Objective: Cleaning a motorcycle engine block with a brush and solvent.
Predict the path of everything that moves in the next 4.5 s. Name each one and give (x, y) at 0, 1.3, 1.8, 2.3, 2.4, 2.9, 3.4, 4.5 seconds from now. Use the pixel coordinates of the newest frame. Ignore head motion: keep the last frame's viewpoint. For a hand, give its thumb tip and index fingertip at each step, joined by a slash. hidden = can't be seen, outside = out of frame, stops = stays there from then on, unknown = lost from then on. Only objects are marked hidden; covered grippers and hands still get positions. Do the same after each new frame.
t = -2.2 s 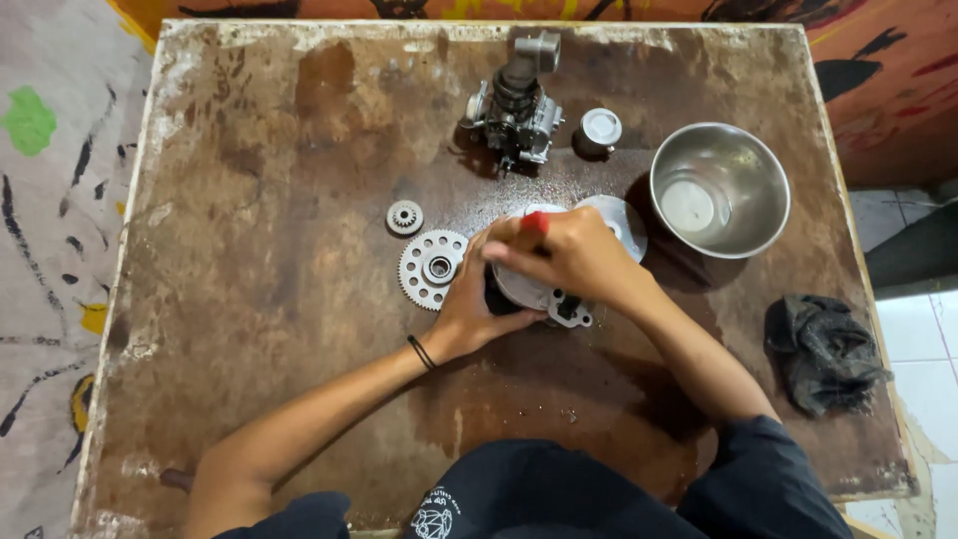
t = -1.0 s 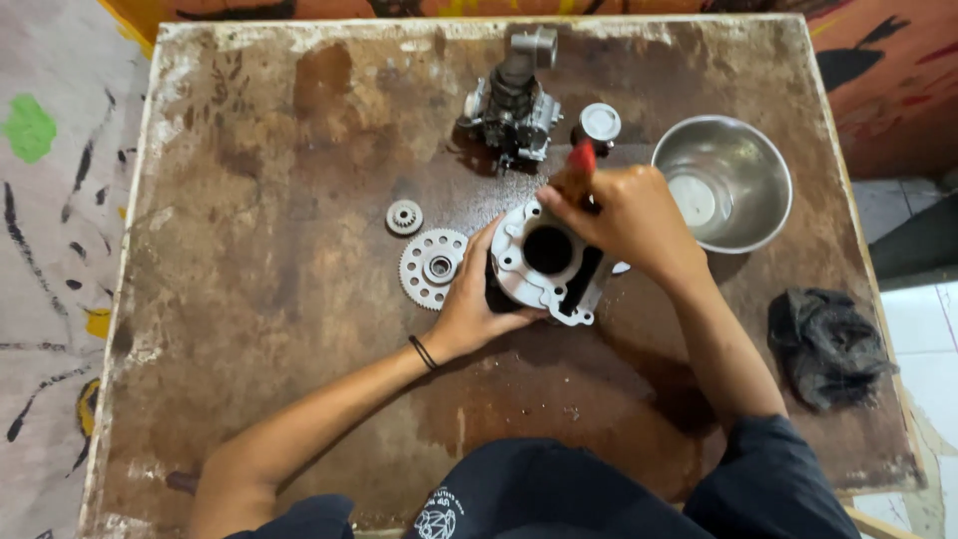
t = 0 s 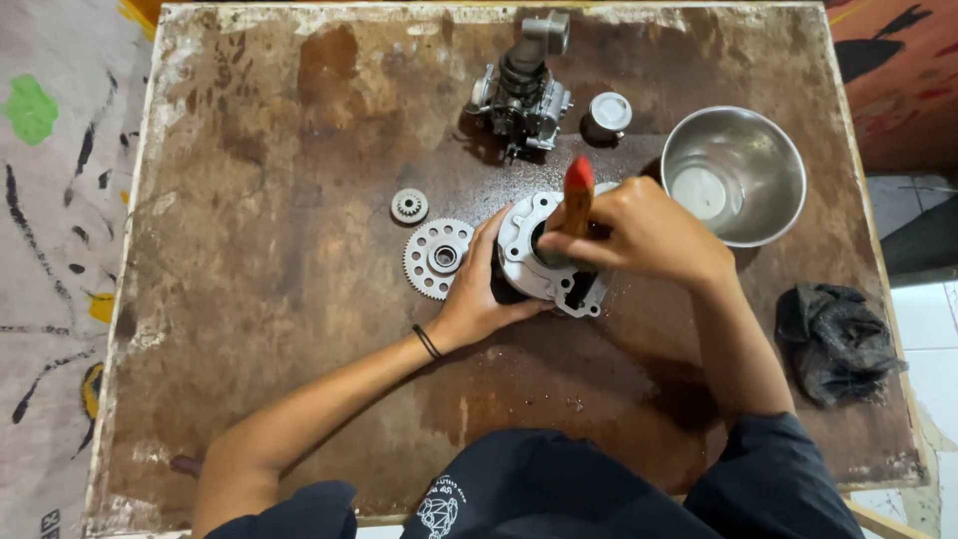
wooden paintbrush with red tip: (570, 214) (623, 229) (613, 235) (617, 218) (619, 220) (610, 234) (601, 253) (614, 190)
left hand: (545, 308)/(506, 206) (547, 309)/(518, 217) (548, 309)/(520, 217) (546, 311)/(517, 221) stops
right hand: (550, 237)/(564, 229) (589, 259)/(574, 241) (586, 249)/(578, 237) (591, 247)/(580, 233) (596, 241)/(590, 226) (587, 266)/(573, 248) (578, 274)/(572, 255) (584, 228)/(608, 217)

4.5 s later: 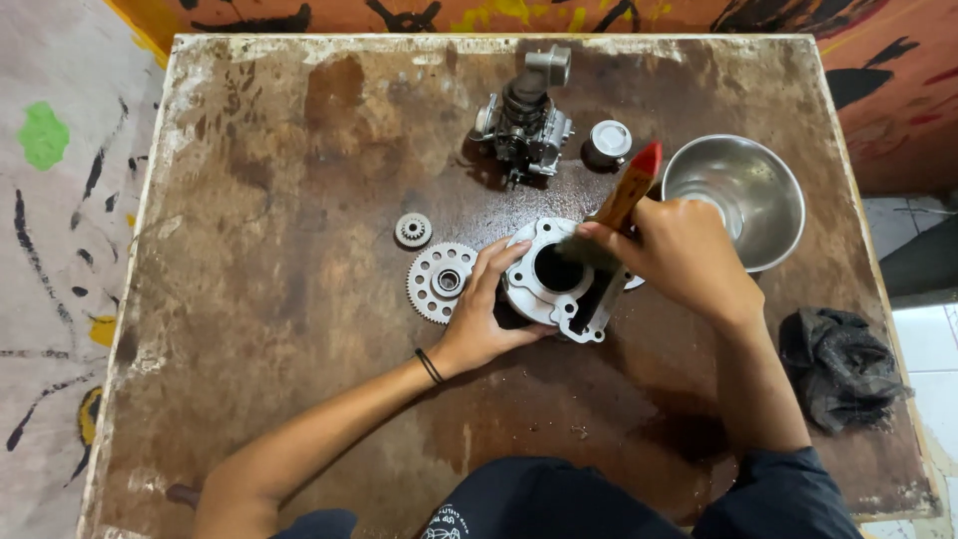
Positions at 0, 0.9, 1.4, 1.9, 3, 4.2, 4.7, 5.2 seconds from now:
wooden paintbrush with red tip: (615, 210) (541, 200) (606, 217) (599, 239) (589, 275) (568, 245) (553, 273) (552, 234)
left hand: (550, 333)/(523, 243) (549, 331)/(519, 243) (549, 330)/(517, 246) (551, 332)/(522, 242) (547, 331)/(507, 226) stops
right hand: (586, 247)/(610, 236) (535, 248)/(550, 231) (562, 250)/(562, 227) (569, 263)/(555, 238) (553, 300)/(534, 273) (535, 269)/(528, 248) (531, 277)/(523, 254) (531, 256)/(537, 237)

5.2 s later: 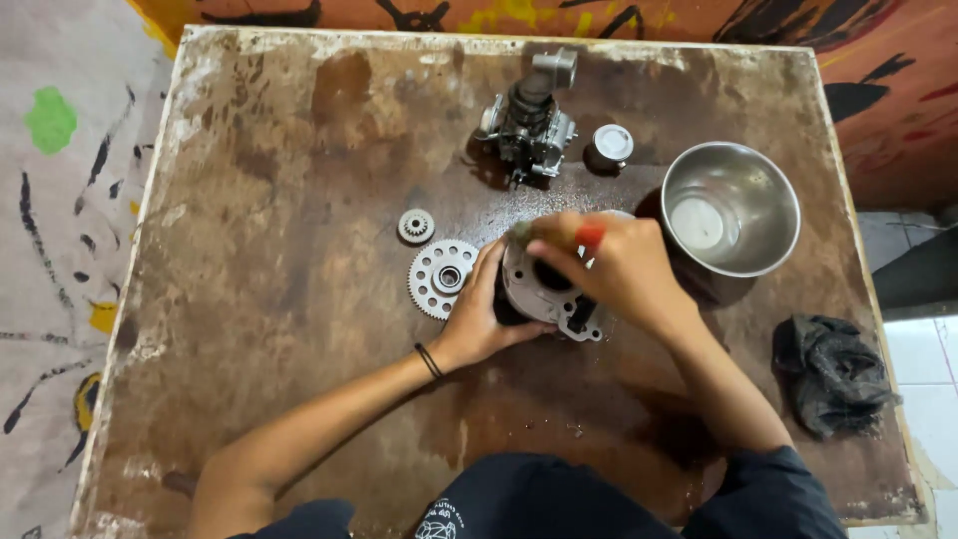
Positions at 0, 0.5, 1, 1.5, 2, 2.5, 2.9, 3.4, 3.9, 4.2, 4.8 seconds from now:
wooden paintbrush with red tip: (557, 235) (560, 251) (554, 260) (576, 210) (551, 252) (573, 218) (576, 232) (557, 241) (564, 223) (577, 234) (612, 242)
right hand: (536, 256)/(542, 237) (531, 274)/(530, 253) (536, 264)/(533, 242) (538, 234)/(548, 217) (528, 249)/(539, 234) (541, 239)/(551, 224) (554, 244)/(572, 233) (540, 266)/(551, 238) (546, 257)/(554, 240) (560, 268)/(587, 252) (588, 267)/(589, 252)

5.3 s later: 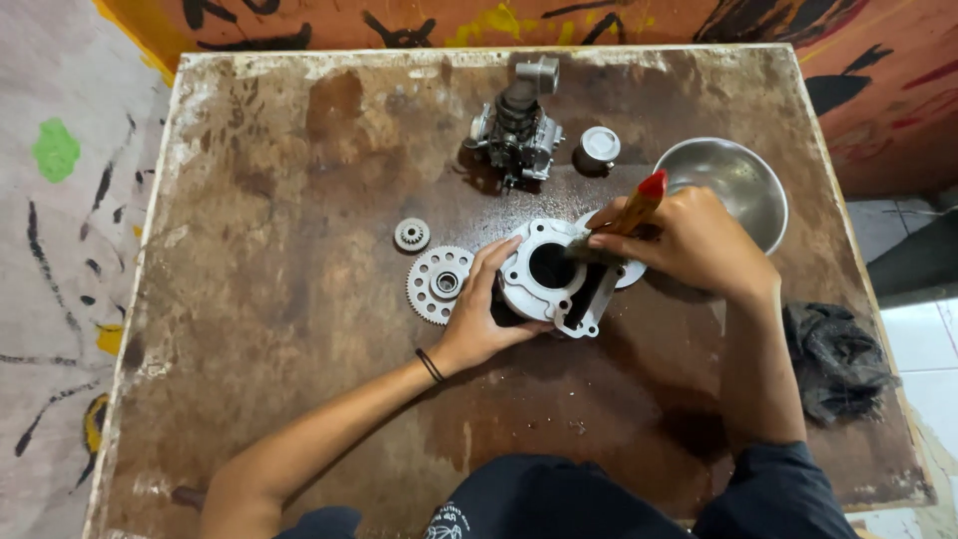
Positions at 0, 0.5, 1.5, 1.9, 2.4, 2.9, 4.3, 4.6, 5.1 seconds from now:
wooden paintbrush with red tip: (621, 222) (617, 249) (626, 234) (621, 266) (627, 250) (581, 239) (586, 211) (560, 232) (547, 258)
left hand: (546, 330)/(516, 238) (545, 327)/(514, 235) (546, 329)/(514, 236) (545, 329)/(513, 237) (544, 330)/(513, 238) (542, 329)/(513, 235) (543, 329)/(510, 237) (544, 331)/(496, 229) (542, 331)/(501, 230)
right hand: (596, 244)/(594, 226) (596, 273)/(594, 262) (608, 267)/(607, 255) (603, 286)/(590, 275) (613, 270)/(605, 253) (564, 255)/(560, 232) (559, 227)/(555, 210) (532, 245)/(528, 226) (529, 274)/(532, 258)

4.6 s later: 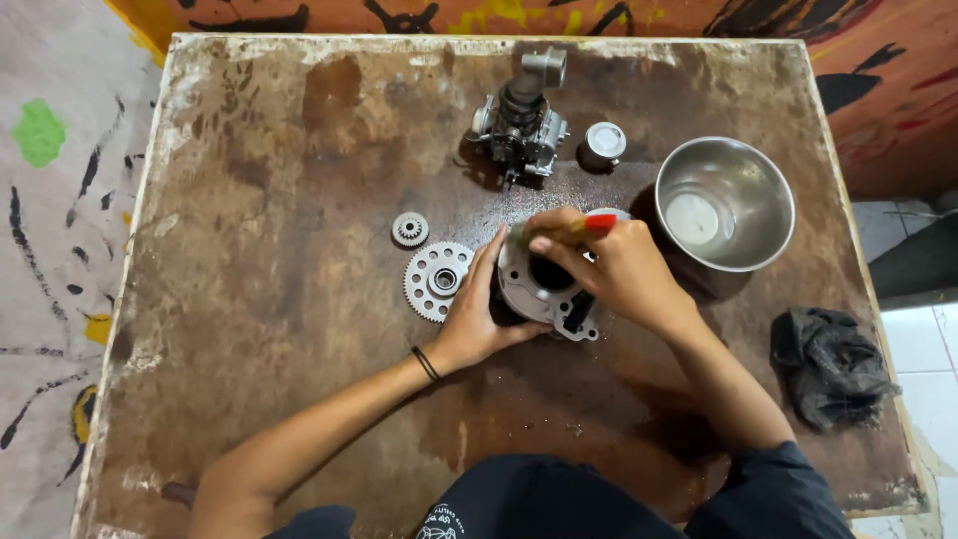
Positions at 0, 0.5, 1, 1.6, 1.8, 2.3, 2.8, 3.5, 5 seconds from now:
wooden paintbrush with red tip: (566, 232) (552, 259) (564, 246) (555, 253) (558, 236) (561, 237) (549, 270) (563, 243) (595, 326)
right hand: (536, 246)/(533, 226) (533, 274)/(537, 258) (541, 266)/(540, 254) (533, 268)/(527, 252) (532, 264)/(527, 247) (536, 260)/(532, 243) (535, 276)/(535, 257) (541, 270)/(539, 252) (546, 346)/(542, 323)

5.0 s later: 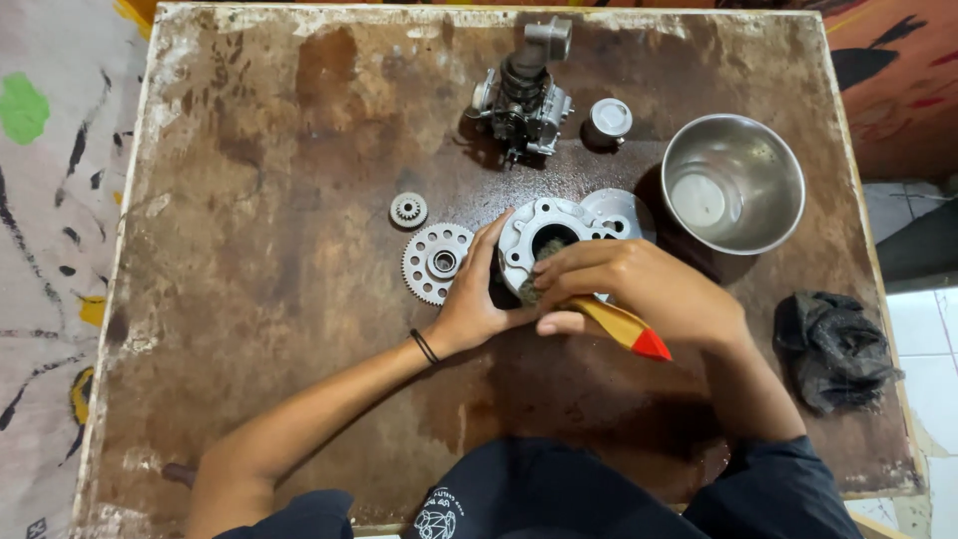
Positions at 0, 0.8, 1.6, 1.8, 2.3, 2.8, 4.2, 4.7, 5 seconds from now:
wooden paintbrush with red tip: (599, 311) (595, 328) (617, 323) (621, 324) (632, 315) (654, 297) (651, 276) stops
right hand: (548, 331)/(544, 308) (530, 323)/(542, 311) (558, 325)/(566, 316) (567, 329)/(576, 320) (577, 318)/(597, 318) (594, 304)/(612, 312) (592, 291)/(610, 295) (592, 278)/(603, 286) (593, 285)/(603, 291)

